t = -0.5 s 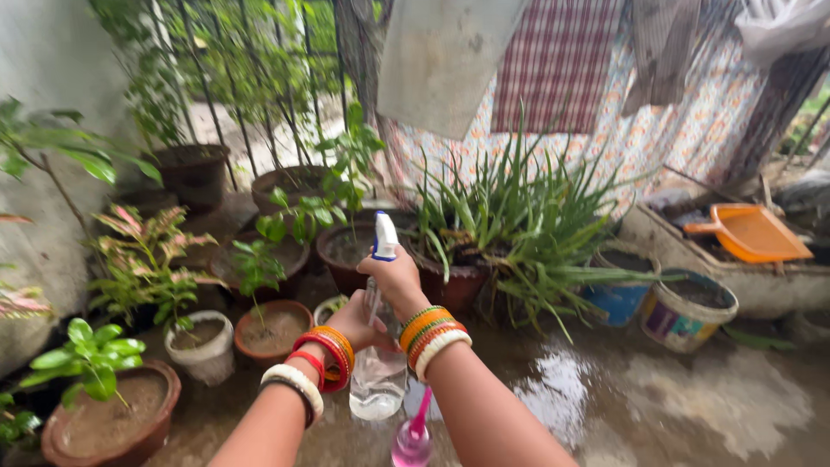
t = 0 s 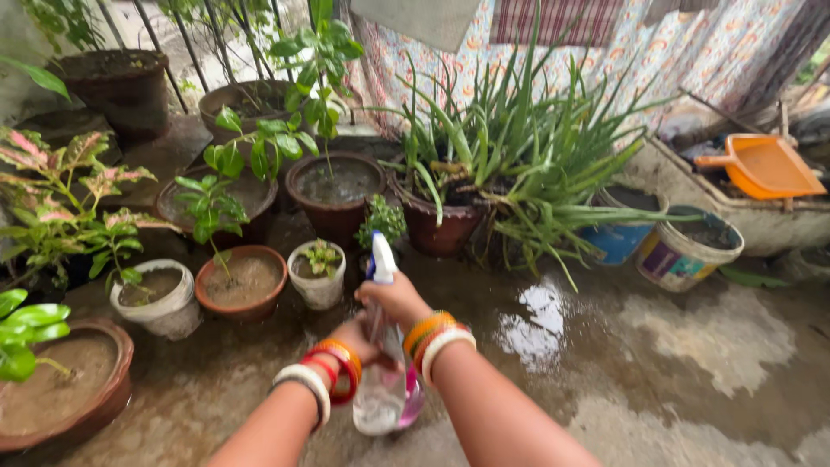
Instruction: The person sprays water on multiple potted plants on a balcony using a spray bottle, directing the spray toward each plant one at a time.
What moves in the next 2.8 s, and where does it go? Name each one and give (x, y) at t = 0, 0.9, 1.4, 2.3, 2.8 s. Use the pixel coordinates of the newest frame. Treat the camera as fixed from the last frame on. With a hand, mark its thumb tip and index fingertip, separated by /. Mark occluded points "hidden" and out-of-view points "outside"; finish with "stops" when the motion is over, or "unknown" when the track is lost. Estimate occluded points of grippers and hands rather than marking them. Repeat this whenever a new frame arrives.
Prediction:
right hand: (360, 291)/(366, 288) (373, 284)/(380, 272) (373, 280)/(381, 266) (364, 276)/(376, 264) (374, 275)/(386, 262)

